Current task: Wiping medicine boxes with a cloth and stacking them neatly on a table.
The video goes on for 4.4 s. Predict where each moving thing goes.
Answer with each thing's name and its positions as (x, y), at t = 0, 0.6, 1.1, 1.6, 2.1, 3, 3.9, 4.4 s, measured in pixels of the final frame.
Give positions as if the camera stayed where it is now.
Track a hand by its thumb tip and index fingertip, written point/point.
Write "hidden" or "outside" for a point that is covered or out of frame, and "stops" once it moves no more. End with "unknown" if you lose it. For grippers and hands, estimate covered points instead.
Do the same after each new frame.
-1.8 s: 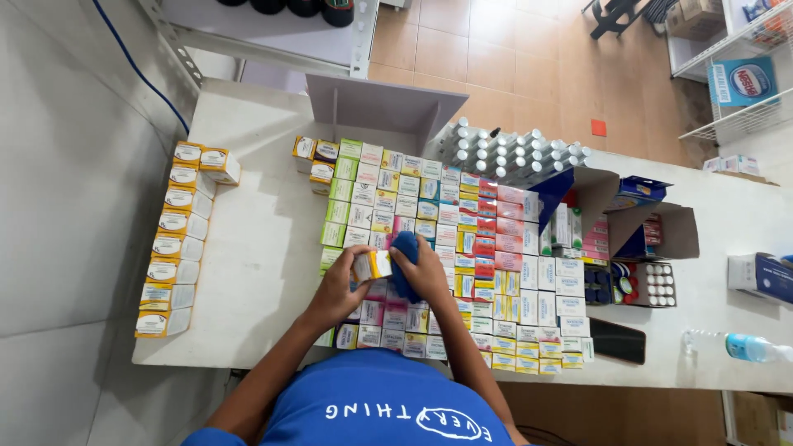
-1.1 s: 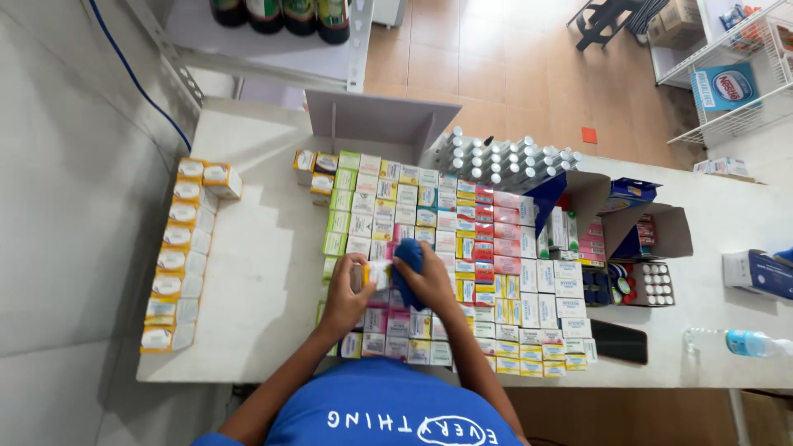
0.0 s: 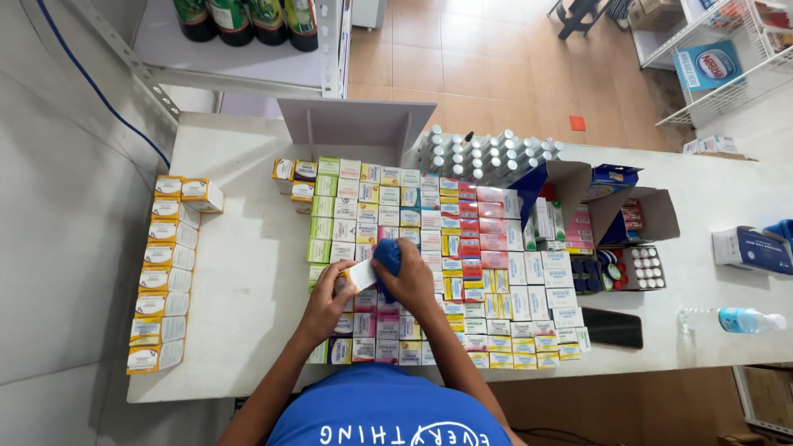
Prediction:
blue cloth: (388, 263) (363, 261) (347, 252) (345, 245) (346, 244) (354, 252) (377, 283) (390, 258)
yellow and white medicine box: (358, 276) (329, 266) (206, 237) (200, 205) stops
yellow and white medicine box: (302, 196) (302, 196) (302, 196) (302, 196) (302, 196) (289, 217) (331, 256) (357, 281)
left hand: (357, 288)/(357, 265) (346, 287)/(291, 258) (233, 240)/(198, 226) (220, 210)/(193, 197) (217, 222)/(198, 197) (293, 226)/(282, 209) (366, 303)/(361, 280) (365, 298)/(350, 279)
right hand: (373, 265)/(391, 245) (348, 266)/(366, 238) (328, 255)/(339, 232) (327, 247)/(336, 228) (329, 245)/(338, 226) (335, 253)/(344, 233) (356, 289)/(369, 259) (374, 263)/(387, 241)

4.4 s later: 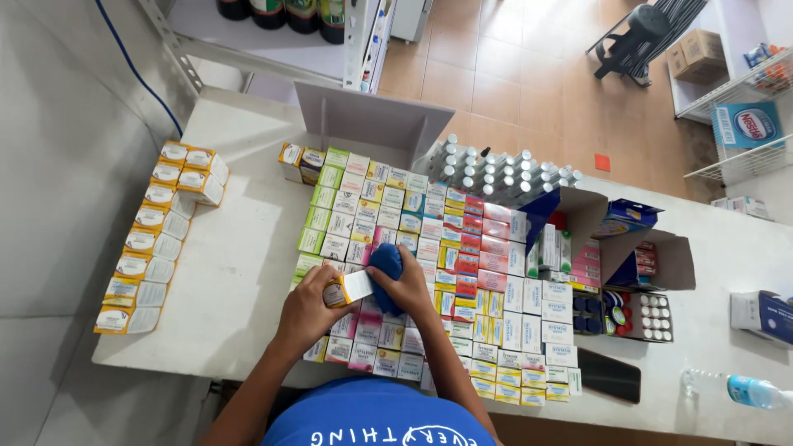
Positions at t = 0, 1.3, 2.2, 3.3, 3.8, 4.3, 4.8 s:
yellow and white medicine box: (348, 289) (352, 276) (348, 287) (199, 256) (206, 214) (211, 217) (211, 217)
green and white medicine box: (307, 265) (307, 265) (307, 265) (307, 265) (307, 265) (285, 266) (315, 269)
left hand: (353, 308)/(341, 286) (348, 300)/(344, 254) (355, 299)/(353, 265) (211, 270)/(199, 237) (216, 228)/(211, 200) (277, 276)/(291, 253) (303, 280)/(293, 247)
right hand: (368, 273)/(385, 253) (363, 257)/(380, 244) (347, 271)/(361, 251) (365, 274)/(386, 258) (367, 270)/(387, 256) (372, 270)/(391, 255) (376, 268)/(396, 255)

